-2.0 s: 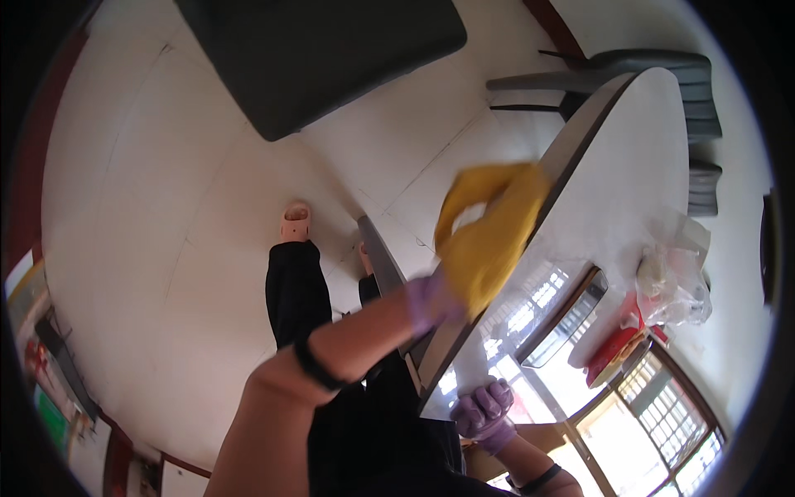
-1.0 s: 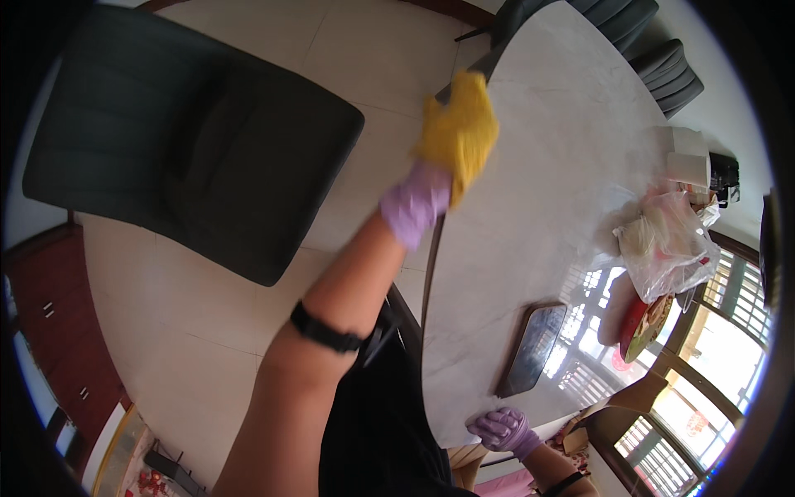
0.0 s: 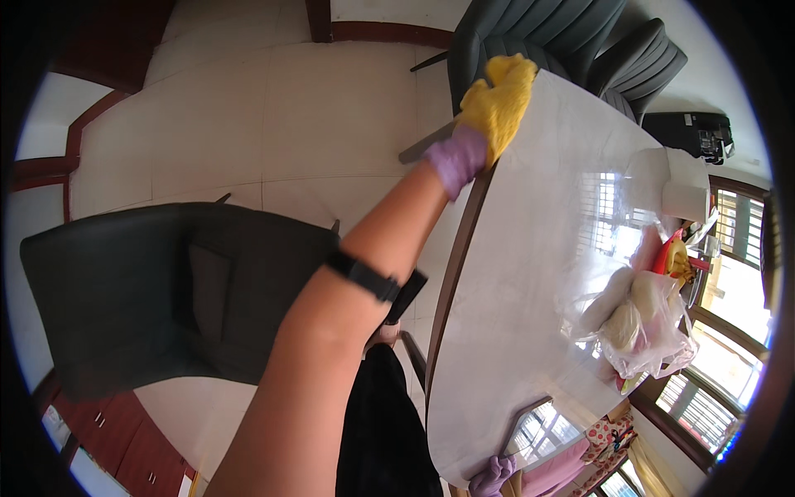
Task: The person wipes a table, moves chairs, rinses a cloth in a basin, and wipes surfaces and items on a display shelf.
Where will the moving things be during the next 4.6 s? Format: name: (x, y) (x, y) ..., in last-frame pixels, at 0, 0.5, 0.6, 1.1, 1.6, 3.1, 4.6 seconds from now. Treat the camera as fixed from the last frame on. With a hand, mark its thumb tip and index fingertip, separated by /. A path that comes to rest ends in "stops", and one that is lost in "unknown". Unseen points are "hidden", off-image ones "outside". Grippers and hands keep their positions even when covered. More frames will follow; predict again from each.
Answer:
yellow cloth: (499, 102) (485, 121) (468, 129) (447, 159) (477, 133) (453, 183) (608, 198)
left hand: (489, 95)/(508, 79) (504, 107)/(501, 103) (492, 110)/(493, 103) (477, 137)/(485, 136) (503, 132)/(500, 107) (439, 167)/(451, 161) (570, 311)/(624, 252)
right hand: (483, 469)/(490, 455) (489, 465)/(498, 457) (488, 467)/(497, 457) (487, 482)/(517, 473) (549, 338)/(594, 297) (536, 234)/(589, 208) (582, 271)/(614, 239)

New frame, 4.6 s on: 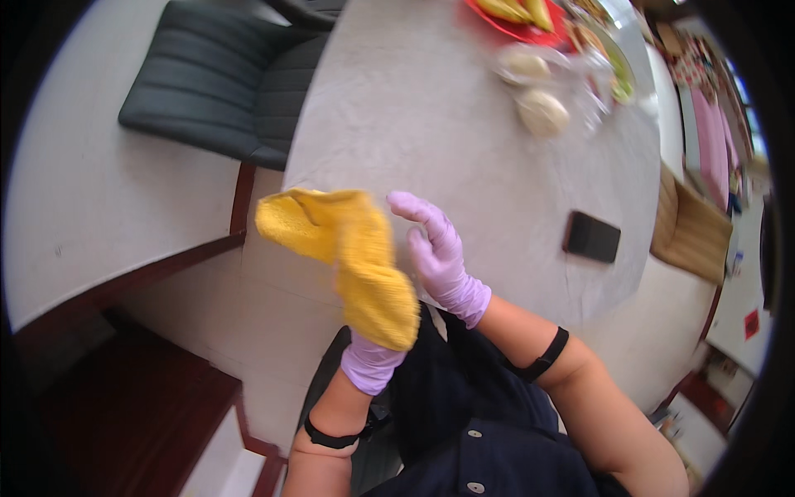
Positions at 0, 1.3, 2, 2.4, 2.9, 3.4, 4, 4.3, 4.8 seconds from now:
yellow cloth: (354, 255) (602, 279) (619, 237) (611, 244) (605, 230) (604, 229) (605, 232) (602, 240) (597, 260)
dark grey padded chair: (366, 447) (366, 447) (366, 447) (366, 447) (366, 447) (335, 403) (365, 385) (400, 360) (449, 343)
left hand: (418, 291)/(390, 252) (583, 288)/(590, 287) (569, 325)/(581, 318) (498, 419)/(509, 406) outside outside (361, 482)/(343, 489) (397, 448)/(371, 461) (482, 384)/(440, 414)
right hand: (415, 238)/(397, 207) (582, 296)/(606, 278) (625, 241)/(637, 221) (619, 242)/(630, 225) (612, 240)/(620, 224) (611, 230)/(617, 213) (611, 232)/(620, 216) (608, 243)/(618, 223) (602, 262)/(612, 239)

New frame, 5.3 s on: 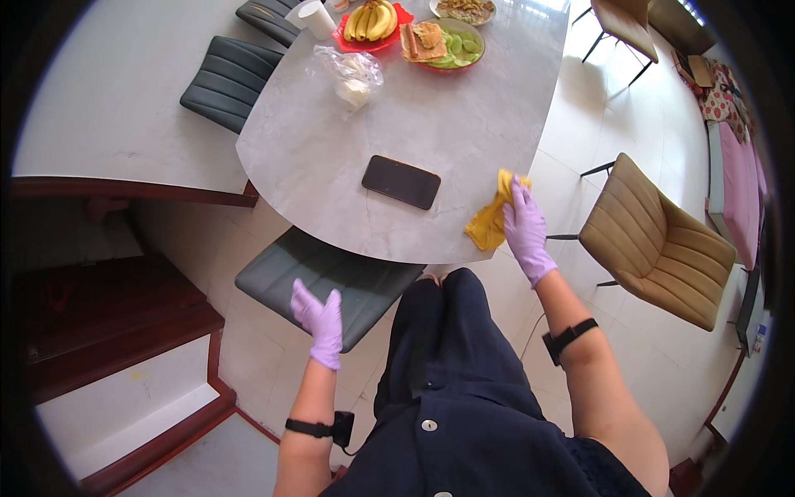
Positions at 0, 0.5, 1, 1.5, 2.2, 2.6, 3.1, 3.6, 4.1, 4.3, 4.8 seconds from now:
yellow cloth: (493, 216) (463, 219) (530, 88) (524, 115) (527, 151) (537, 48) (531, 115) (541, 48) (541, 54) (541, 13) (539, 5)
dark grey padded chair: (325, 283) (308, 279) stops
left hand: (335, 292)/(296, 280) (449, 211)/(427, 179) (481, 188)/(480, 168) (490, 127)/(469, 118) (506, 128)/(493, 120) (505, 138)/(498, 127) (514, 137)/(503, 130) (519, 146)/(510, 136) (521, 158)/(513, 147) (520, 167)/(512, 152) (520, 157)/(514, 145)
right hand: (500, 210)/(509, 182) (471, 260)/(462, 235) (527, 89)/(534, 69) (522, 110)/(524, 89) (519, 147)/(526, 145) (544, 40)/(565, 41) (518, 142)/(527, 117) (542, 47)/(547, 36) (539, 51)/(539, 35) (541, 7)/outside (539, 9)/outside

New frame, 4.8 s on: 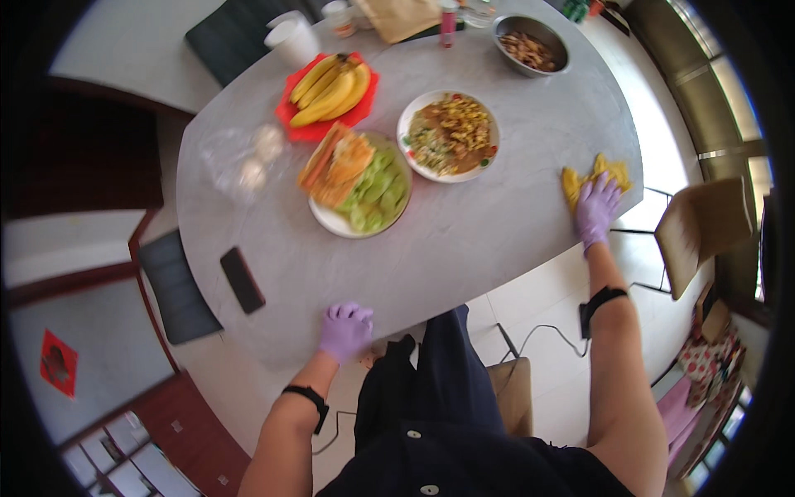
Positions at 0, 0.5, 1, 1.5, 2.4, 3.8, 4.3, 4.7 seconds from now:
yellow cloth: (593, 178) (312, 321) (241, 446) (228, 476) outside outside (412, 445) (466, 460)
tan padded chair: (513, 395) (513, 395) (513, 395) (513, 395) (513, 395) (473, 460) (428, 384) (435, 396)
left hand: (366, 324)/(367, 313) (305, 404)/(316, 397) (242, 464)/(243, 449) (238, 491)/(237, 481) outside (387, 460)/(387, 457) (369, 448)/(369, 434) (403, 461)/(391, 449)
right hand: (586, 183)/(605, 171) (322, 336)/(314, 326) (225, 433)/(232, 439) (214, 466)/(218, 465) outside (483, 491)/(488, 482) (429, 433)/(437, 426) (459, 444)/(464, 425)

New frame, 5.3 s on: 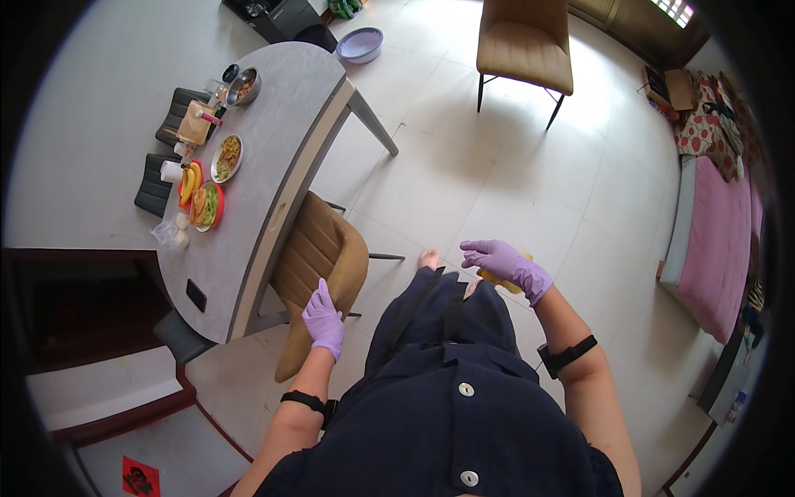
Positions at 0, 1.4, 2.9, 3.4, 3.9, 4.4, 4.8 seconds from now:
yellow cloth: (503, 278) (445, 62) (398, 70) (407, 69) (384, 53) (378, 32) (380, 10)
tan padded chair: (320, 271) (316, 170) stops
tan padded chair: (524, 43) (524, 43) (484, 24) (407, 29) (338, 45) (342, 45) (331, 56)
left hand: (342, 312)/(321, 279) (443, 62)/(440, 60) (400, 69)/(397, 76) (411, 66)/(410, 74) (385, 51)/(382, 59) (379, 29)/(377, 37) (382, 7)/(381, 14)
right hand: (470, 257)/(463, 248) (507, 9)/(504, 2) outside outside outside outside (343, 10)/(347, 13)

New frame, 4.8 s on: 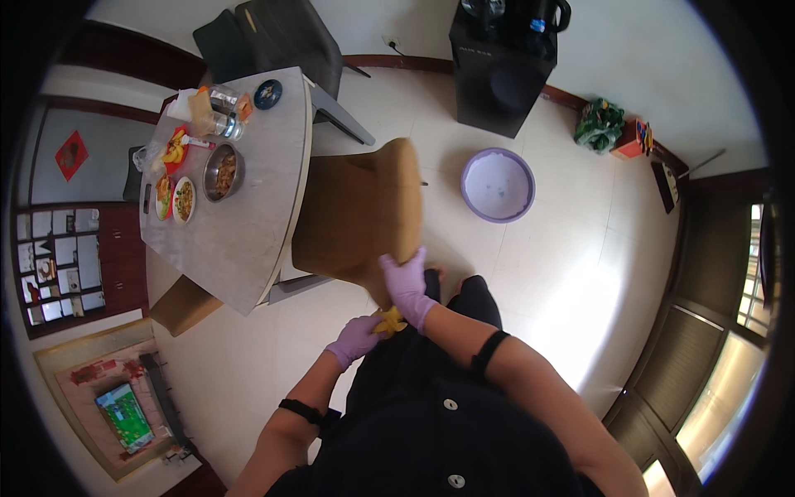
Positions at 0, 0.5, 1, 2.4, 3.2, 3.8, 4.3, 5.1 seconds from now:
yellow cloth: (390, 322) (429, 265) (479, 204) (482, 218) (422, 367) (304, 435) (235, 429) (177, 383)
tan padded chair: (363, 217) (332, 231) (332, 231) (332, 231) (332, 231) (332, 231) hidden hidden
purple plastic basin: (498, 185) (498, 185) (498, 185) (488, 215) (420, 355) (296, 425) (230, 426) (172, 382)
left hand: (385, 332)/(386, 322) (425, 273)/(423, 263) (468, 217)/(460, 210) (439, 239)/(447, 237) (390, 395)/(394, 386) (290, 456)/(303, 455) (236, 456)/(248, 457) (177, 405)/(183, 407)
right hand: (386, 259)/(412, 247) (437, 246)/(436, 250) (500, 209)/(496, 207) (528, 202)/(527, 201) (445, 305)/(443, 298) (278, 385)/(278, 378) (212, 388)/(214, 384) (167, 355)/(169, 352)

